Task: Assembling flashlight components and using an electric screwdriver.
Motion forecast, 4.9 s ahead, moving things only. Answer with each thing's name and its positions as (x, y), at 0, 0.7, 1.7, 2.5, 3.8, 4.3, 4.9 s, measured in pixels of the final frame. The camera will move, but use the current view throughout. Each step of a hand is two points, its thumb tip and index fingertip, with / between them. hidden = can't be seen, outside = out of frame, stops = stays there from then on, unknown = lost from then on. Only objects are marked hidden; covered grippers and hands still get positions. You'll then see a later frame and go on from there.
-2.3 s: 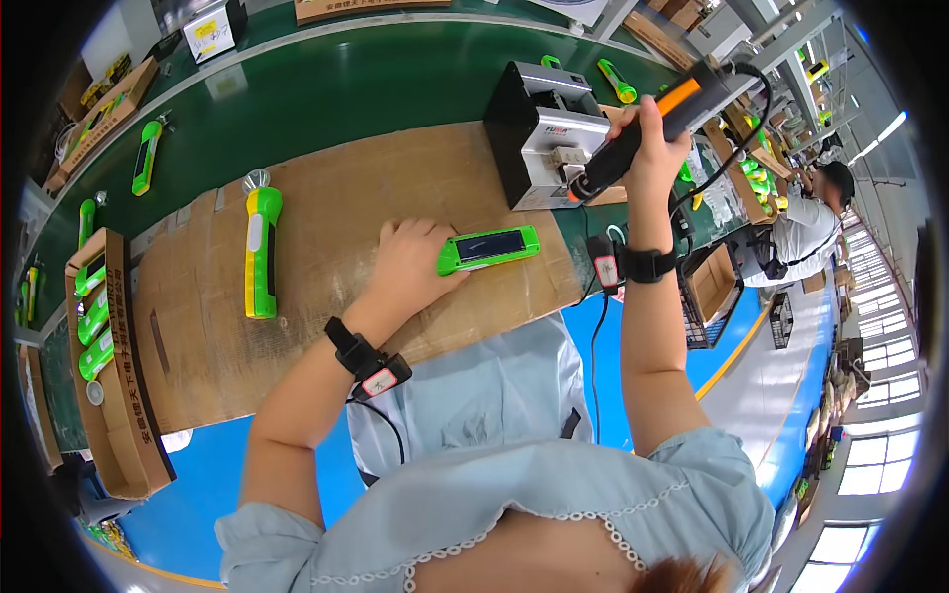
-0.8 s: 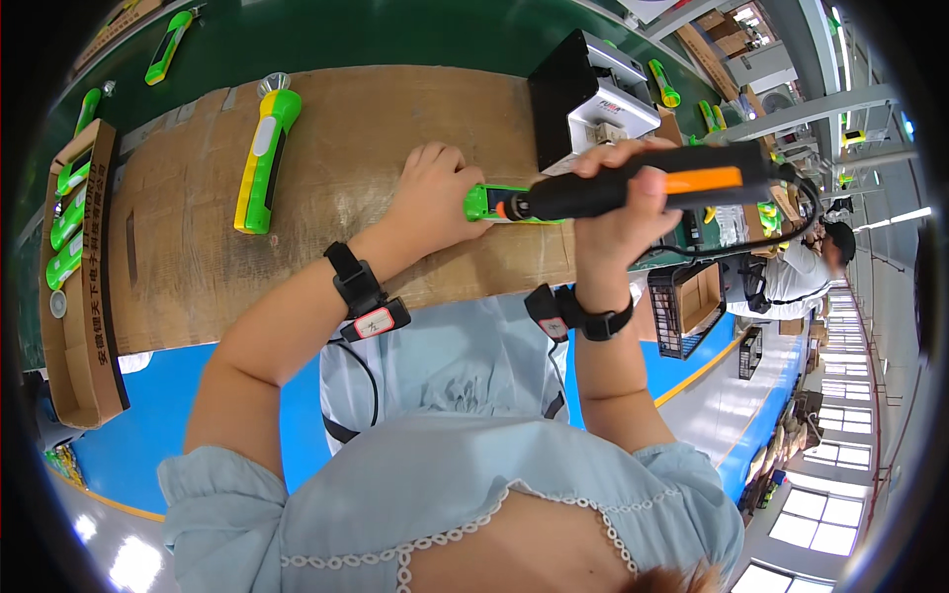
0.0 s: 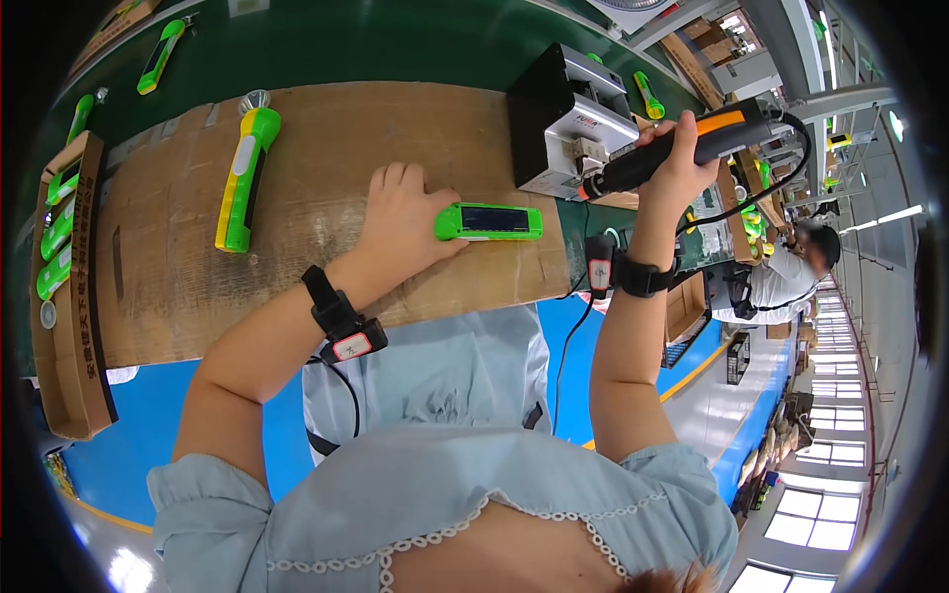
black and orange electric screwdriver: (679, 147) (608, 156) (559, 115) (676, 171) (692, 197) (665, 191) (679, 209)
green and yellow solar flashlight: (472, 222) (466, 224) (473, 221) (487, 209) (547, 51) stops
green and yellow solar flashlight: (246, 176) (246, 176) (246, 176) (246, 176) (242, 173) (411, 235) (452, 237)
left hand: (458, 239)/(457, 206) (459, 241)/(460, 205) (462, 247)/(455, 205) (462, 239)/(449, 202) (341, 127)/(317, 102) (410, 252)/(412, 205) (437, 239)/(444, 210)
right hand: (681, 111)/(685, 123) (605, 130)/(613, 116) (530, 105)/(538, 93) (682, 159)/(679, 140) (671, 177)/(679, 174) (642, 168)/(652, 164) (664, 189)/(670, 174)

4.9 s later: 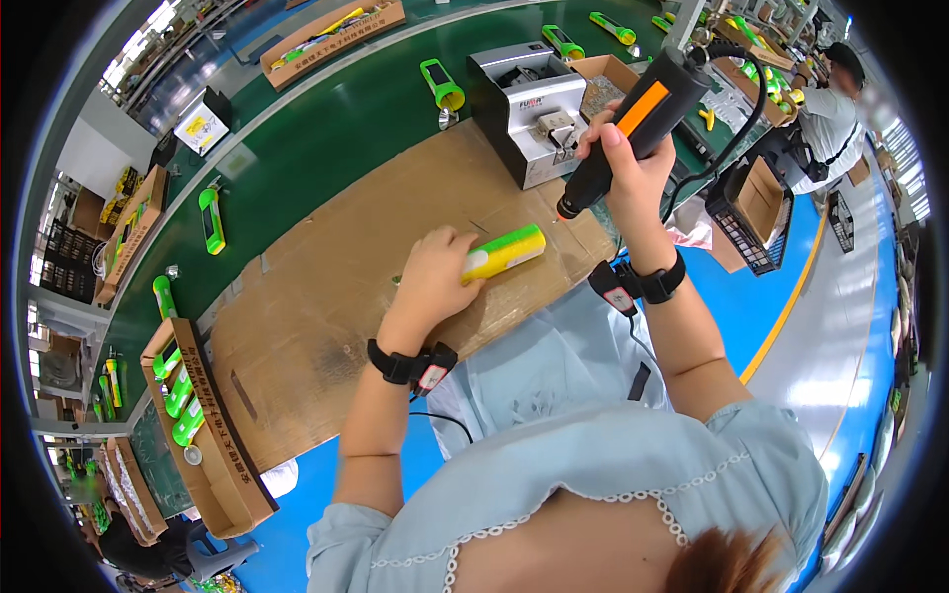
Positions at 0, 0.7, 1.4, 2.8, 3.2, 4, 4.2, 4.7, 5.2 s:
black and orange electric screwdriver: (633, 130) (629, 151) (616, 148) (582, 159) (577, 156) (615, 68) (622, 111) (579, 129) (560, 137)
left hand: (479, 269)/(472, 243) (495, 267)/(487, 239) stops
right hand: (601, 126)/(609, 105) (583, 151)/(600, 129) (580, 145)/(592, 122) (531, 178)/(560, 153) (534, 172)/(557, 146) (583, 45)/(598, 55) (590, 93)/(595, 98) (537, 127)/(557, 117) (520, 152)/(533, 137)

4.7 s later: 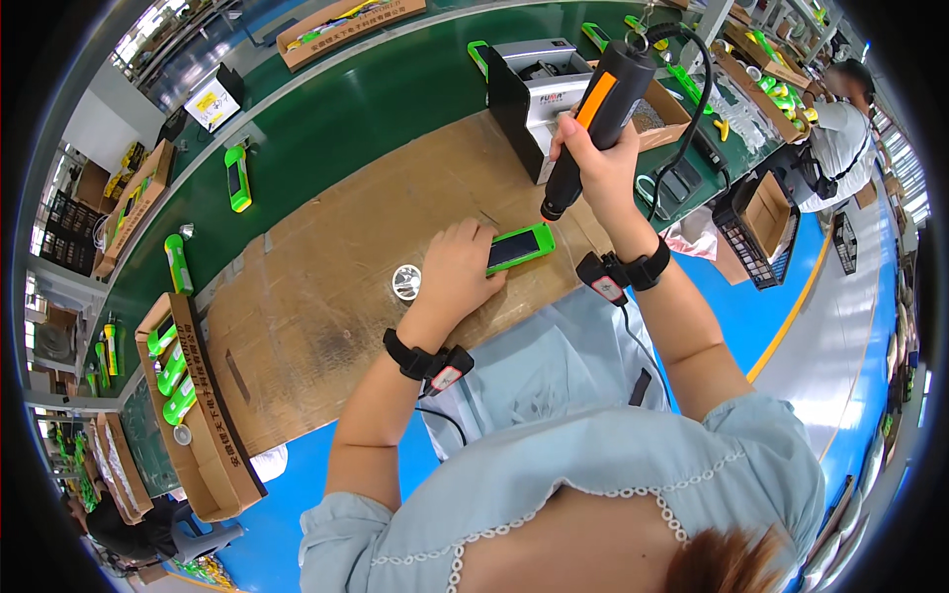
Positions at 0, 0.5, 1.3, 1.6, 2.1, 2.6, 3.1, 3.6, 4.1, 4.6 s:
black and orange electric screwdriver: (598, 125) (578, 132) (630, 55) (622, 111) (574, 150) (567, 152) (568, 155) (556, 144) (545, 160) (577, 161)
green and yellow solar flashlight: (497, 255) (495, 253) (503, 243) (514, 239) (515, 239) (514, 240) (514, 240) (510, 239) (511, 241) (522, 246)
right hand: (556, 120)/(576, 112) (537, 144)/(550, 129) (596, 34)/(613, 42) (606, 91)/(603, 85) (560, 153)/(552, 126) (547, 149)/(545, 128) (549, 152)/(547, 130) (529, 143)/(532, 123) (501, 189)/(511, 155) (561, 172)/(555, 139)

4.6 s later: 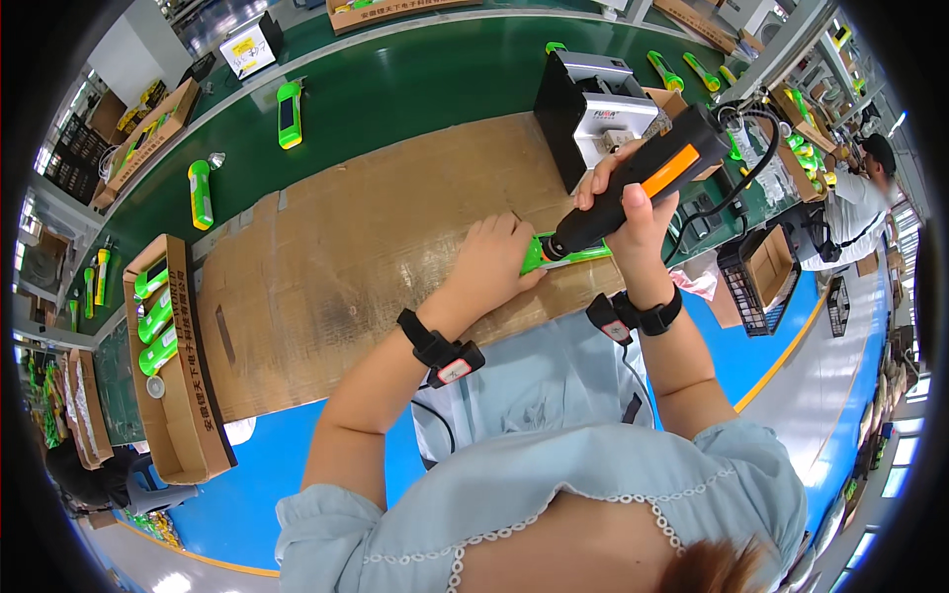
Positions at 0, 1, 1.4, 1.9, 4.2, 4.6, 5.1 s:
black and orange electric screwdriver: (638, 181) (680, 119) (638, 151) (628, 145) (703, 227) (711, 221) (736, 152)
green and yellow solar flashlight: (550, 252) (545, 247) (549, 255) (550, 254) (482, 63) stops
green and yellow solar flashlight: (289, 114) (289, 114) (289, 114) (289, 114) (289, 114) (256, 109) (345, 156)
green and yellow solar flashlight: (200, 194) (200, 194) (200, 194) (200, 194) (200, 194) (220, 155) (285, 197)
left hand: (537, 271)/(530, 239) (520, 252)/(519, 228) (532, 268)/(531, 237) (536, 268)/(531, 235) (346, 117)/(306, 117) (265, 169)/(237, 181) (319, 233)/(285, 231)
right hand: (624, 188)/(618, 155) (670, 85)/(668, 97) (616, 138)/(619, 123) (604, 134)/(610, 120) (658, 240)/(700, 205) (683, 219)/(703, 204) (708, 133)/(737, 133)

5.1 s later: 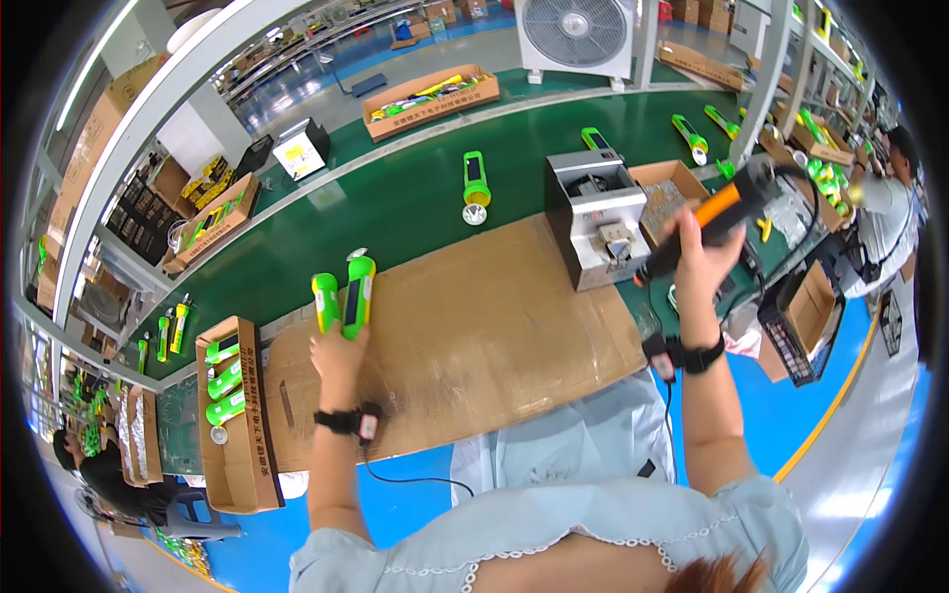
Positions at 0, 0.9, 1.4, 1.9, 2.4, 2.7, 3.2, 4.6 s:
black and orange electric screwdriver: (709, 221) (663, 181) (656, 266) (635, 278) (607, 273) (633, 267) (661, 178) (631, 270)
green and yellow solar flashlight: (357, 295) (516, 345) (506, 339) (509, 341) (508, 339) (507, 341) (508, 345) (515, 352)
green and yellow solar flashlight: (328, 308) (423, 332) stops
left hand: (363, 330)/(335, 326) (543, 396)/(545, 348) (542, 346)/(535, 317) (543, 348)/(536, 318) (543, 349)/(536, 315) (539, 348)/(534, 317) (535, 351)/(535, 322) (544, 358)/(539, 331)
right hand: (675, 211)/(710, 198) (634, 164)/(658, 154) (627, 263)/(638, 227) (604, 282)/(616, 243) (563, 288)/(581, 261) (603, 270)/(615, 243) (634, 158)/(653, 157) (607, 260)/(620, 244)

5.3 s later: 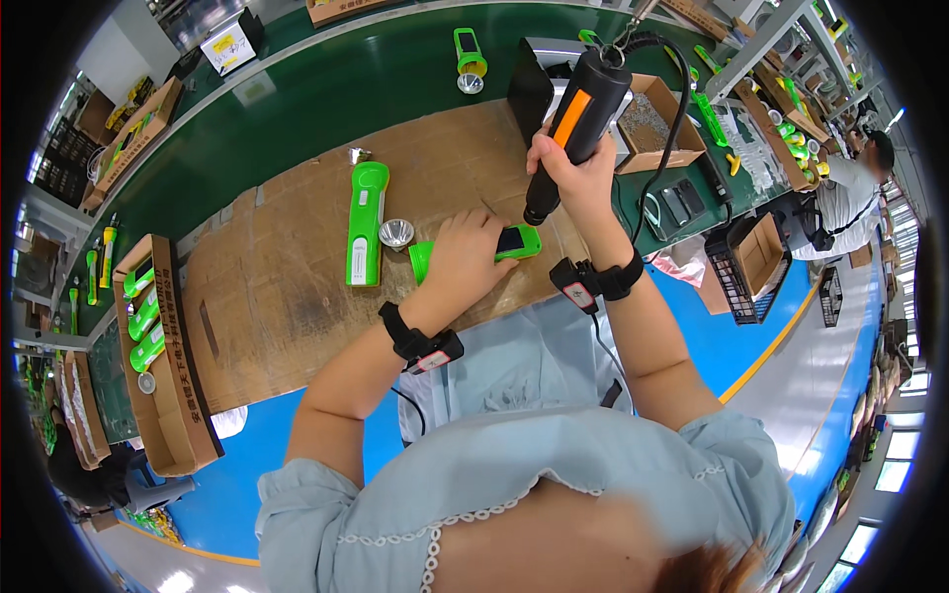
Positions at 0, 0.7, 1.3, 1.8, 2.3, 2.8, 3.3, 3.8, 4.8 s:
black and orange electric screwdriver: (578, 130) (694, 86) (654, 154) (605, 179) (579, 181) (590, 177) (691, 100) (647, 107) (568, 133)
green and yellow solar flashlight: (474, 251) (471, 242) (516, 225) (513, 228) (514, 228) stops
left hand: (510, 264)/(506, 229) (463, 265)/(452, 231) (505, 247)/(493, 219) (506, 247)/(496, 219) (507, 246)/(495, 218) (507, 245)/(495, 213) stops
right hand: (527, 141)/(551, 125) (679, 60)/(686, 67) (670, 147)/(648, 115) (615, 178)/(597, 135) (560, 178)/(571, 139) (596, 162)/(599, 129) (695, 57)/(700, 67) (649, 62)/(645, 69) (566, 103)/(570, 83)

